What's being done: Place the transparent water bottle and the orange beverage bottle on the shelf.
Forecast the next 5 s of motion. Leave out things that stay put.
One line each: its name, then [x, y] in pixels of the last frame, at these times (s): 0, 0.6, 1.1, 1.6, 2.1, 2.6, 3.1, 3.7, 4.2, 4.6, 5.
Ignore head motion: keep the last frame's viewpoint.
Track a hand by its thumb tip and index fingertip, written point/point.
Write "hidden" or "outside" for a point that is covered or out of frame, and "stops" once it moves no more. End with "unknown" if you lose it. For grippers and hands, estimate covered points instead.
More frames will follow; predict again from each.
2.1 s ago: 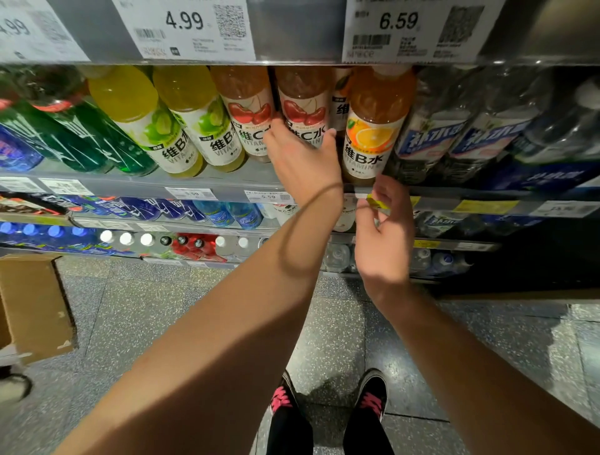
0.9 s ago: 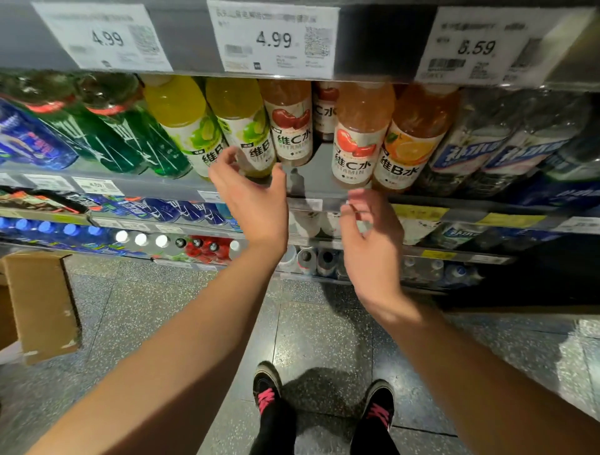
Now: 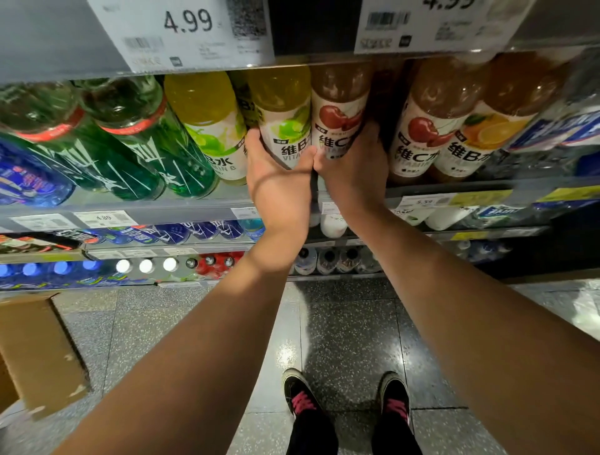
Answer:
cherry vitamin water bottle: [337, 114] [363, 129] [373, 126] [372, 140] stops
yellow lime vitamin water bottle: [282, 117] [305, 125] [315, 124] [317, 135] stops
yellow lime vitamin water bottle: [211, 127] [211, 127] [211, 127] [221, 124] [221, 122] [255, 121] [260, 137] [287, 144] stops
green bottle with red ring: [84, 143] [84, 143] [84, 143] [84, 143] [84, 143] [84, 143] [84, 143] [84, 143] [85, 141] [87, 141] [97, 142]
left hand: [313, 146]/[266, 137] [328, 171]/[285, 139] [335, 176]/[297, 138] [259, 160]/[201, 147] [255, 154]/[211, 157] [285, 154]/[240, 139] [292, 178]/[244, 143] [141, 204]/[94, 188] [128, 180]/[88, 147] [131, 178]/[97, 150] [138, 178]/[104, 152]
right hand: [315, 149]/[356, 126] [335, 168]/[383, 149] [367, 177]/[392, 160] [311, 188]/[329, 174] [317, 200]/[332, 181] [311, 188]/[332, 159] [316, 188]/[336, 161] [205, 220]/[219, 191] [154, 175]/[198, 145] [147, 165]/[187, 138] [156, 173]/[196, 143]

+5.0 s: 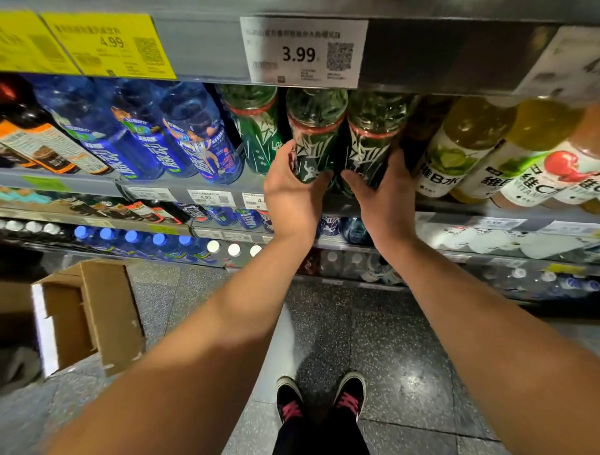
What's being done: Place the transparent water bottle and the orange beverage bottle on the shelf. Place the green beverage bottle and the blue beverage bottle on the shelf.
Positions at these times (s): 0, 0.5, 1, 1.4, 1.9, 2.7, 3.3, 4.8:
blue sports drink bottle: [202, 134] [202, 134] [202, 134] [202, 134] [202, 134] [209, 132] stops
blue sports drink bottle: [152, 129] [152, 129] [152, 129] [152, 129] [152, 129] [155, 124] [156, 128] [116, 130]
left hand: [328, 171]/[302, 145] [285, 152]/[236, 135] [279, 172]/[256, 147] [281, 176]/[253, 147] [193, 183]/[169, 173] [182, 158]/[145, 140] [186, 163]/[150, 140] [137, 164]/[108, 144]
right hand: [346, 169]/[381, 147] [344, 170]/[378, 153] [343, 171]/[374, 153] [344, 175]/[373, 156] [262, 217]/[288, 195] [192, 163]/[231, 149] [201, 165]/[238, 148] [201, 162]/[243, 146]

